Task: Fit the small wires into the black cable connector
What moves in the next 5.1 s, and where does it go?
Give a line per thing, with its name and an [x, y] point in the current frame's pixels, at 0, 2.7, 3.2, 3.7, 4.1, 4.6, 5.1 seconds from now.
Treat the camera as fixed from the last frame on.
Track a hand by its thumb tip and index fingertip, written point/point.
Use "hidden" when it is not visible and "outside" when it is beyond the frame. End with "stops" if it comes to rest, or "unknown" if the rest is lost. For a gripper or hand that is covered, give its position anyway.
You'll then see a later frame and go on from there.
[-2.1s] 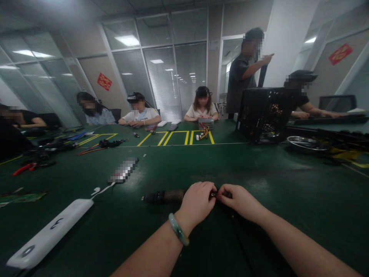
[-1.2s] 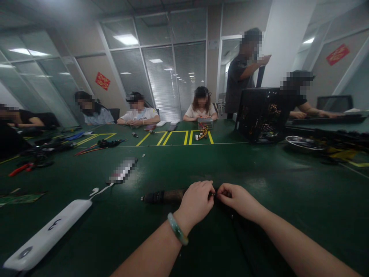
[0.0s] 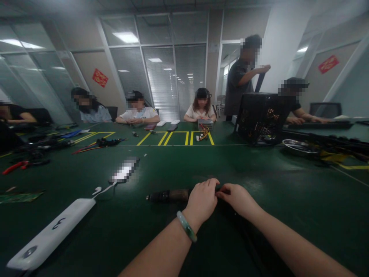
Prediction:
black electric screwdriver with cable: hidden hidden hidden [215, 204] [197, 185] [194, 187] [185, 188]
left hand: [214, 195]/[219, 184] [230, 209]/[232, 195] [231, 208]/[232, 193] [236, 203]/[240, 194] [219, 190]/[216, 178] [217, 193]/[220, 186] [207, 194]/[209, 186]

